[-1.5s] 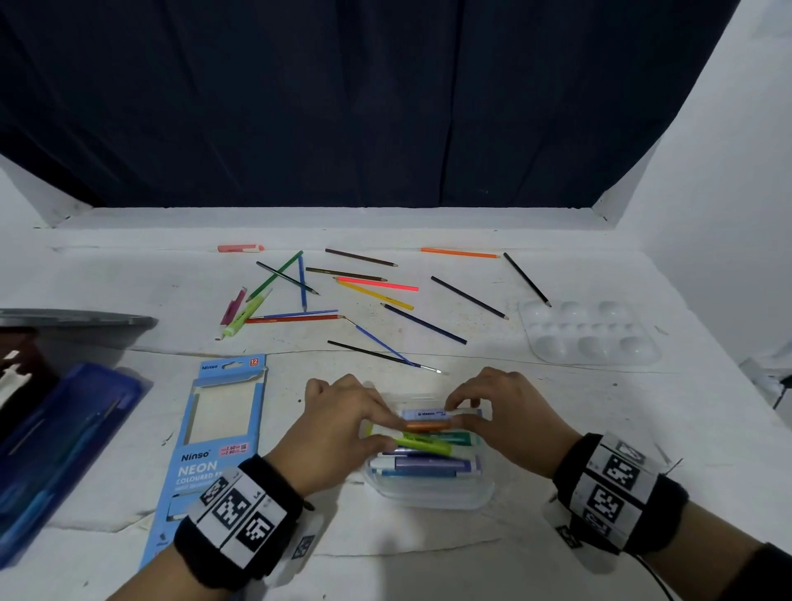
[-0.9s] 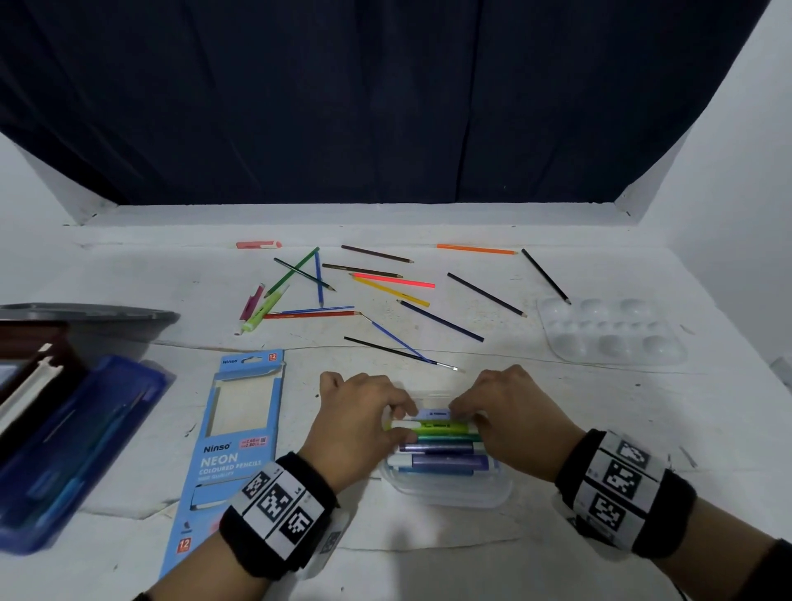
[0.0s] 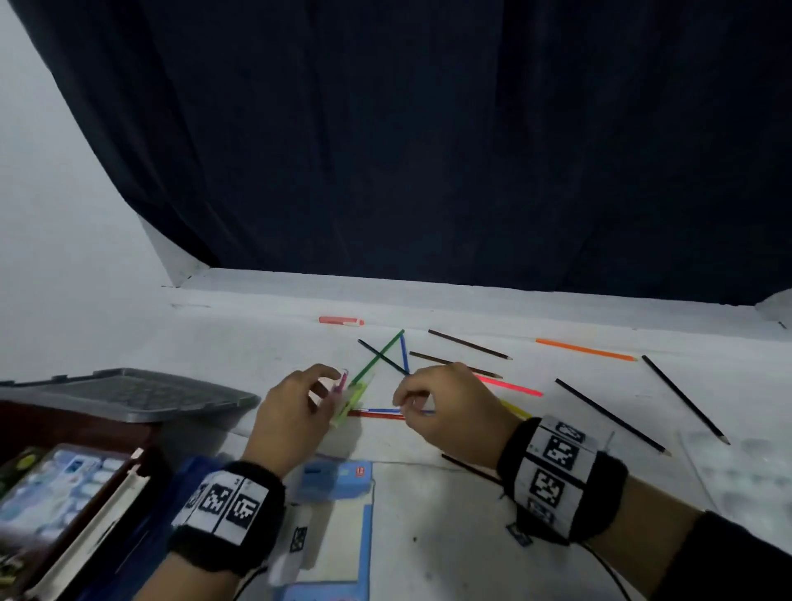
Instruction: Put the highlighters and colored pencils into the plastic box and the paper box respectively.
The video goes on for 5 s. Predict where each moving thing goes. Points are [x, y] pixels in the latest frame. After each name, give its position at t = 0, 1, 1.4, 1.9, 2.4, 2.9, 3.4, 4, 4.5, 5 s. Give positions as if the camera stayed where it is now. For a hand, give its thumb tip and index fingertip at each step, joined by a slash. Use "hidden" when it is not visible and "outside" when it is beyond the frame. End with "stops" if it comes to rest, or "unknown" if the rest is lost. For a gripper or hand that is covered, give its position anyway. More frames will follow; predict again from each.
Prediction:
magenta highlighter: [339, 385] [336, 349] [438, 410] outside outside outside outside stops
light green highlighter: [351, 400] [382, 359] [557, 396] outside outside outside outside outside stops
left hand: [335, 394]/[342, 382] [339, 332]/[343, 314] [434, 374]/[420, 350] outside outside outside outside [470, 504]/[457, 512] [355, 325]/[355, 318] [348, 326]/[356, 322]
right hand: [409, 403]/[396, 411] [401, 361]/[405, 360] [536, 416]/[557, 360] outside outside outside outside [555, 521]/[545, 520] [470, 424]/[464, 395] [466, 415]/[464, 390]

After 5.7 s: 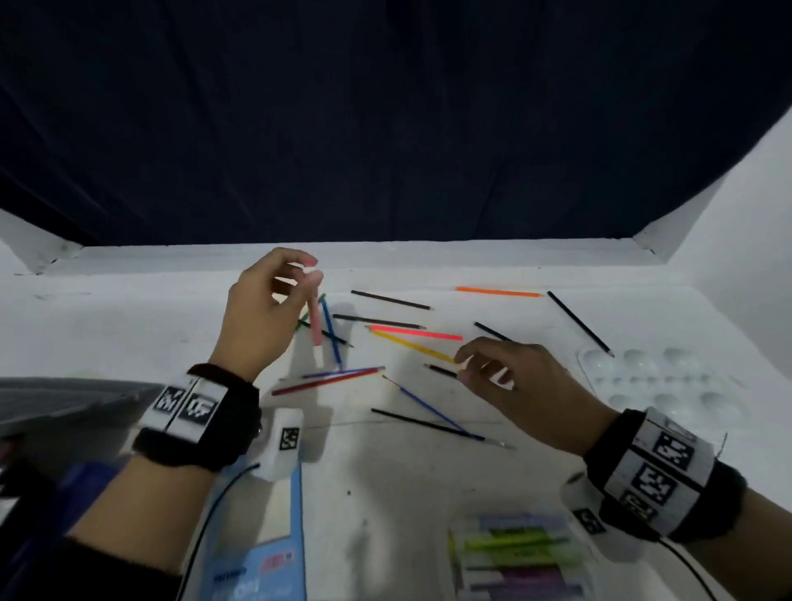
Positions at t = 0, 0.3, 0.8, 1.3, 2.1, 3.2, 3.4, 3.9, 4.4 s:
coral red highlighter: [314, 312] [460, 477] outside outside outside hidden hidden hidden hidden
clear plastic box: [520, 560] [520, 560] [520, 560] [520, 560] [520, 560] [520, 560] [520, 560] [414, 587] [392, 589]
white plastic lid: hidden hidden hidden hidden hidden [359, 509] [372, 506] [410, 566] [390, 570]
left hand: [314, 271]/[312, 266] [386, 428]/[378, 423] outside [507, 588]/[501, 545] outside [287, 524]/[293, 495] [290, 540]/[289, 517] [348, 559]/[360, 501] [337, 563]/[345, 494]
right hand: [461, 374]/[458, 371] [544, 489]/[531, 462] [577, 544]/[554, 484] [578, 540]/[553, 484] [579, 518]/[555, 490] [606, 532]/[587, 532] [551, 536]/[532, 532] [456, 494]/[445, 504] [439, 555]/[448, 520]

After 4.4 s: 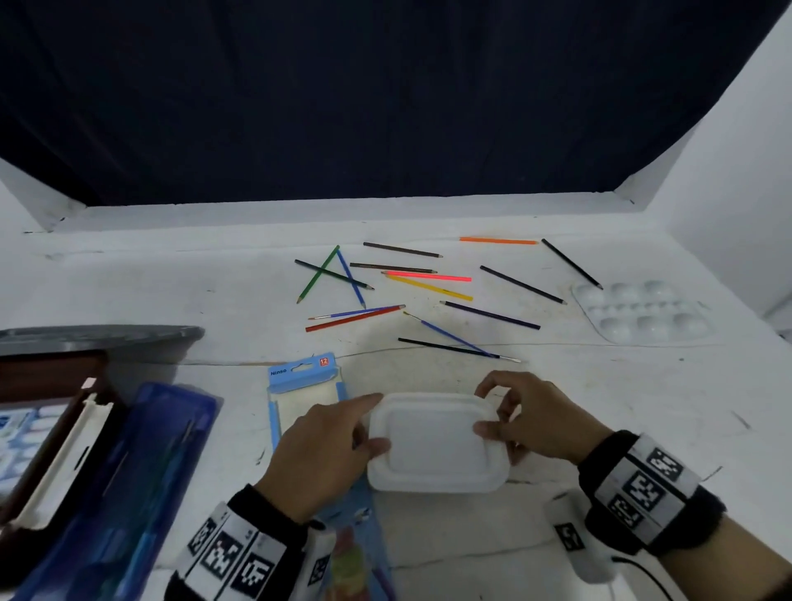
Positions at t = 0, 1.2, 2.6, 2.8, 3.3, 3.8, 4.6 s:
clear plastic box: [438, 459] [445, 457] [373, 443] [225, 449] outside outside outside
white plastic lid: [437, 442] [437, 439] [376, 421] [248, 419] outside outside outside
left hand: [396, 437]/[394, 389] [395, 442]/[388, 408] [335, 426]/[337, 388] [79, 436]/[101, 397] outside outside outside
right hand: [475, 430]/[479, 406] [480, 469]/[473, 409] [399, 505]/[393, 373] [257, 535]/[264, 351] outside outside outside

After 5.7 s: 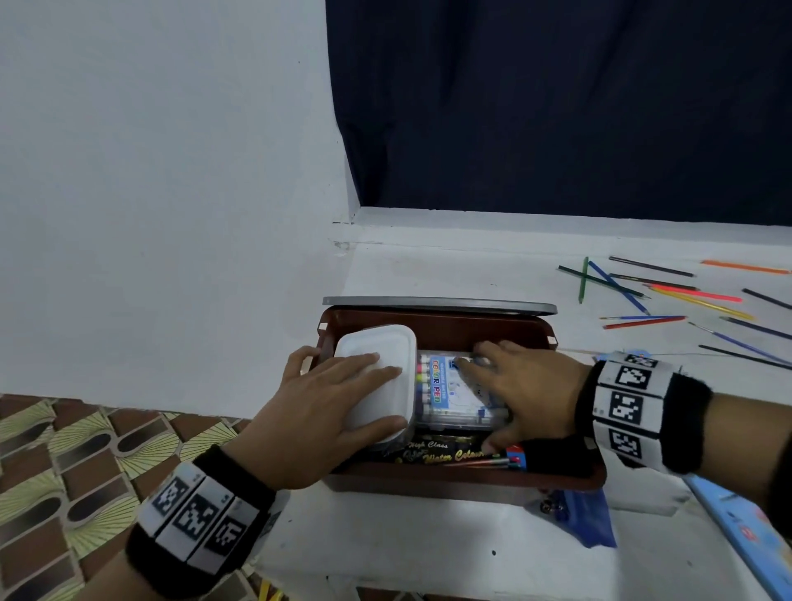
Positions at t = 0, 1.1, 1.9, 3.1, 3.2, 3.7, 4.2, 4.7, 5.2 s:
blue paper pencil box: [742, 520] [742, 520] [742, 520] outside outside outside stops
clear case of markers: [455, 390] [465, 389] [452, 388] [415, 385] stops
red pencil: [645, 322] [645, 322] [645, 322] [645, 322] [645, 322] [653, 321] [711, 308] [747, 353] [702, 348]
dark blue pencil: [759, 327] [759, 327] [759, 327] [759, 327] [759, 327] [744, 334] [743, 327] [751, 363] [721, 380]
left hand: [397, 419]/[396, 366] [409, 427]/[406, 371] [420, 403]/[427, 353] [764, 359]/[762, 355] [724, 341]/[720, 334] [637, 322]/[643, 323] [721, 332]/[734, 327] [771, 375]/[775, 363] [725, 376]/[718, 341]
right hand: [480, 450]/[456, 361] [500, 446]/[470, 354] [473, 402]/[457, 360] outside/[786, 426] outside outside outside outside [767, 375]/[753, 356]

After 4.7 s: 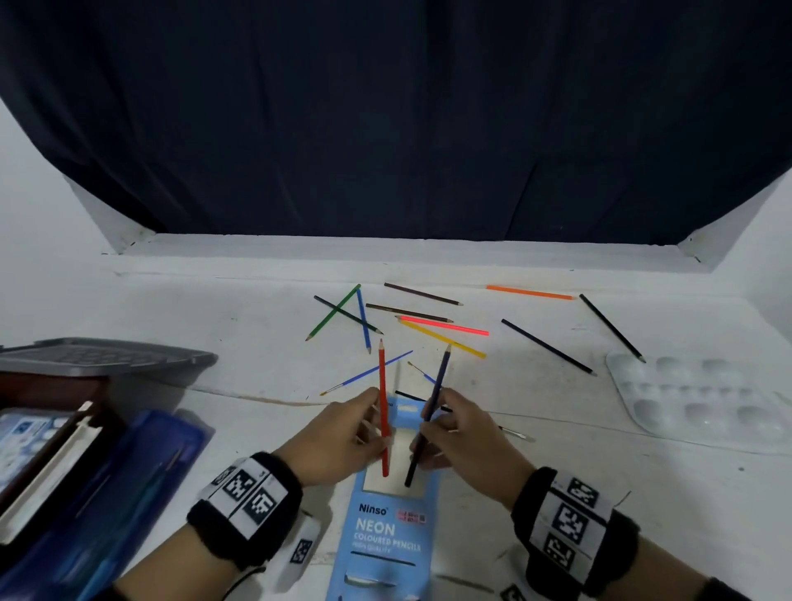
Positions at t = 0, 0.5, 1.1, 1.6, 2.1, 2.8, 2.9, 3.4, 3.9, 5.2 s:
red pencil: [384, 409] [381, 397] [364, 428] [364, 442] [362, 440] [367, 448] stops
dark blue pencil: [428, 415] [408, 432] [372, 444] [371, 453] [363, 464] [374, 463] stops
yellow pencil: [443, 338] [443, 338] [443, 338] [443, 338] [443, 338] [443, 338] [430, 333] [435, 349] [446, 367] [402, 440]
green pencil: [333, 312] [333, 312] [333, 312] [333, 312] [333, 312] [333, 312] [333, 312] [333, 312] [334, 310] [371, 395]
left hand: [388, 438]/[386, 425] [382, 432]/[391, 390] [345, 437]/[369, 411] [361, 470]/[373, 417] [357, 478]/[370, 425] [377, 434]/[376, 417] [384, 442]/[380, 418] [382, 454]/[378, 419] [318, 331]/[314, 334] [349, 332]/[358, 323]
right hand: [427, 421]/[428, 421] [412, 434]/[413, 409] [369, 477]/[358, 437] [374, 485]/[373, 455] [382, 483]/[363, 496] [470, 362]/[458, 343] [464, 357]/[449, 332] [469, 361]/[468, 371] [441, 383]/[437, 362] [402, 454]/[394, 427]

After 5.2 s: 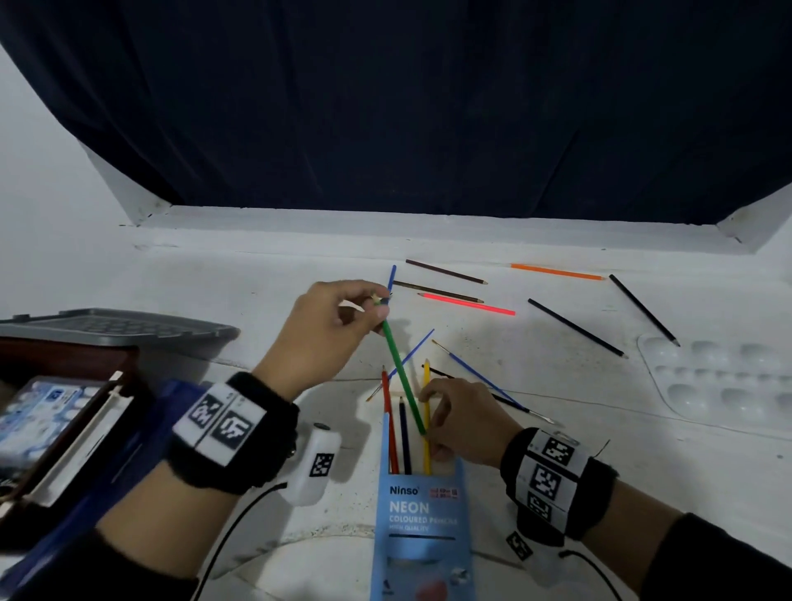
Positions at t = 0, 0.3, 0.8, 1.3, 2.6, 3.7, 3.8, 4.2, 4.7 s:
red pencil: [390, 424] [390, 424] [393, 421] [391, 408] [392, 392] stops
yellow pencil: [427, 418] [430, 418] [423, 420] [407, 435] [406, 446] stops
green pencil: [402, 372] [411, 416] [402, 443] stops
dark green pencil: [371, 290] [371, 290] [371, 290] [371, 290] [361, 304] [419, 398] [419, 402] [415, 414] [413, 418]
neon pink pencil: [468, 304] [468, 304] [468, 304] [468, 304] [455, 300] [444, 398] [440, 402] [432, 411] [424, 428]
left hand: [382, 306]/[391, 298] [414, 356]/[413, 342] [397, 446]/[399, 408] [388, 481]/[384, 443] [339, 318]/[347, 318] [424, 423]/[410, 406] [429, 429]/[410, 410] [420, 436]/[411, 398] [410, 480]/[415, 419]
right hand: [430, 431]/[421, 404] [435, 441]/[425, 403] [429, 448]/[414, 424] [421, 463]/[413, 463] [494, 320]/[492, 311] [439, 440]/[439, 393] [438, 444]/[436, 394] [447, 423]/[430, 389] [430, 452]/[424, 439]

